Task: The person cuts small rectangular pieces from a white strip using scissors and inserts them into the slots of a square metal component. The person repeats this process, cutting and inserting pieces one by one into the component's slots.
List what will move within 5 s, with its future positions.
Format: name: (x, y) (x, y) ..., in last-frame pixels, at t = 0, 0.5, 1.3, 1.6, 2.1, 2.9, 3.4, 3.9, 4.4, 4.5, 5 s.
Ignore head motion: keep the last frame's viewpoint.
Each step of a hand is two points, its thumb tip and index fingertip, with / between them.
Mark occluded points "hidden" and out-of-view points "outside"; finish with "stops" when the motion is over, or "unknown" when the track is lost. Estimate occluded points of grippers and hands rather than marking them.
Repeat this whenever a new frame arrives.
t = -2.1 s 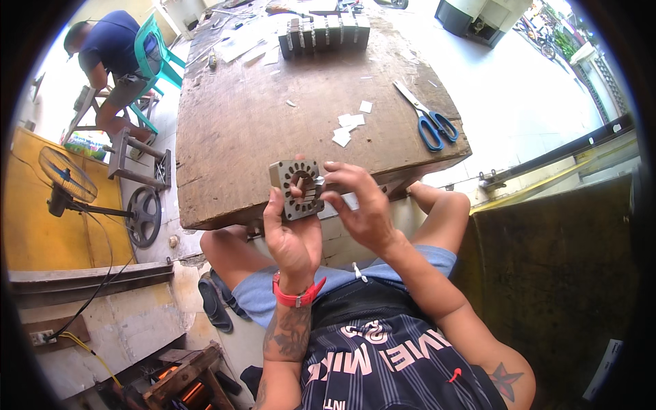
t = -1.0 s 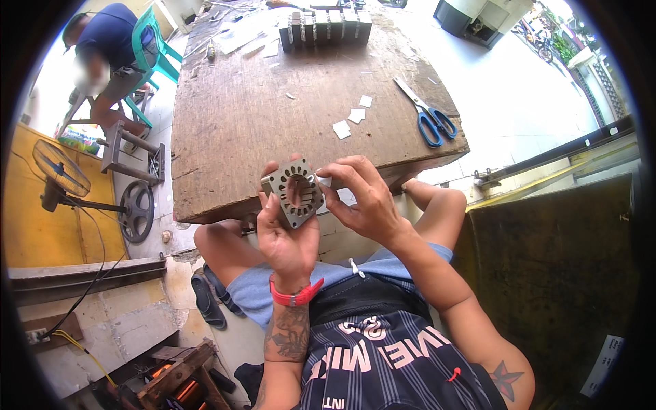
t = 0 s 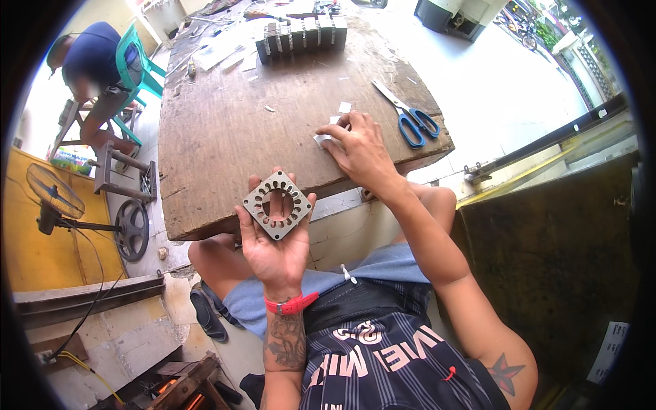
small white paper piece: (322, 138) (306, 195) hidden hidden hidden hidden hidden hidden hidden hidden hidden
small white paper piece: hidden (317, 115) (317, 115) (317, 114) (315, 113) (290, 203) hidden hidden hidden hidden hidden
small white paper piece: (336, 121) (336, 121) (336, 121) (336, 121) (336, 121) (336, 121) (336, 121) (340, 118) (310, 181) (295, 193) (287, 200)
left hand: (233, 210)/(253, 176) (237, 215)/(252, 177) (223, 217)/(243, 179) (227, 210)/(246, 172) (230, 211)/(244, 170) (241, 220)/(246, 174) (222, 220)/(248, 178) (225, 211)/(249, 176) (240, 219)/(240, 175) (244, 220)/(241, 176) (253, 223)/(243, 176)
right hand: (328, 143)/(323, 129) (309, 203)/(304, 186) (317, 152)/(317, 137) (318, 115)/(322, 104) (315, 112)/(320, 105) (305, 209)/(297, 197) (312, 193)/(311, 179) (343, 122)/(346, 116) (314, 189)/(307, 174) (306, 200)/(299, 182) (306, 211)/(296, 197)

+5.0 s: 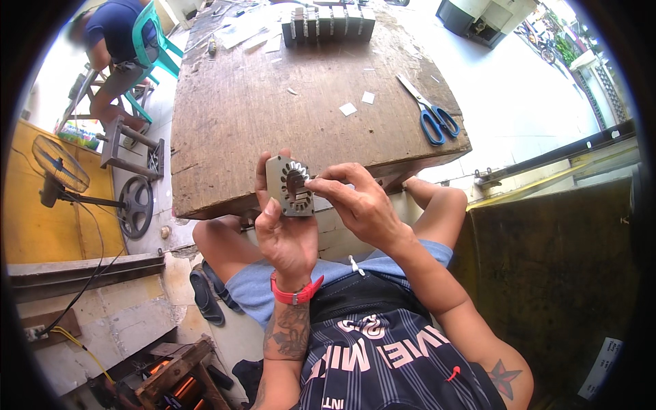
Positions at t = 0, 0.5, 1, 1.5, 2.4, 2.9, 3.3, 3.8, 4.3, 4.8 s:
square slotted metal stator core: (290, 186) (277, 186) (279, 189) (290, 194) (282, 191) (279, 192) (289, 196) (288, 194) (262, 101) (267, 99)
small white paper piece: (347, 109) (345, 111) (337, 177) (310, 192) hidden hidden hidden hidden hidden hidden
small white paper piece: (368, 97) (368, 97) (368, 97) (368, 97) (366, 99) (342, 174) (315, 189) (312, 194) hidden hidden
left hand: (270, 203)/(261, 155) (240, 198)/(256, 158) (255, 198)/(251, 158) (273, 207)/(260, 161) (250, 191)/(256, 157) (240, 192)/(252, 160) (255, 198)/(262, 163) (256, 199)/(257, 166) (267, 84)/(260, 85) (251, 31)/(255, 17)
right hand: (323, 197)/(314, 181) (324, 145)/(339, 118) (336, 186)/(334, 167) (318, 200)/(315, 186) (361, 106)/(368, 99) (339, 182)/(339, 162) (320, 200)/(321, 182) (310, 210)/(308, 190) (372, 115)/(374, 107) (396, 108)/(413, 92)

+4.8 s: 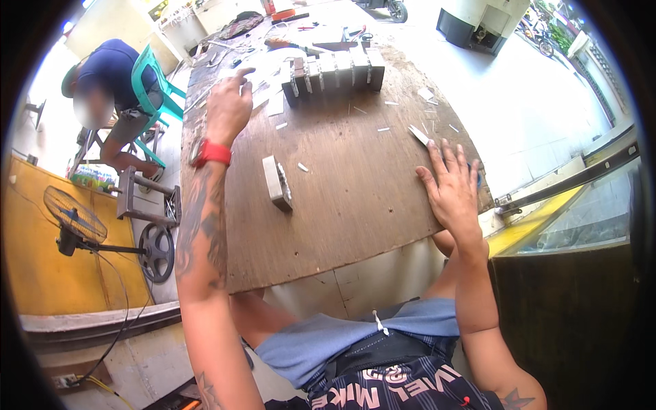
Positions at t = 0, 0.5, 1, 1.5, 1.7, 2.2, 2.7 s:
long white strip: hidden (188, 44) (325, 266) (342, 221) (349, 218) (344, 222) (384, 216)
left hand: (250, 88)/(252, 70) (186, 72)/(189, 62) (256, 277)/(252, 268) (225, 261)/(209, 244) (228, 277)/(221, 257) (242, 287)/(231, 264) (295, 279)/(289, 257)
right hand: (415, 169)/(430, 144) (404, 152)/(418, 125) (398, 265)/(393, 257) (441, 188)/(458, 169) (423, 229)/(428, 203) (430, 224)/(436, 194) (354, 259)/(349, 244)

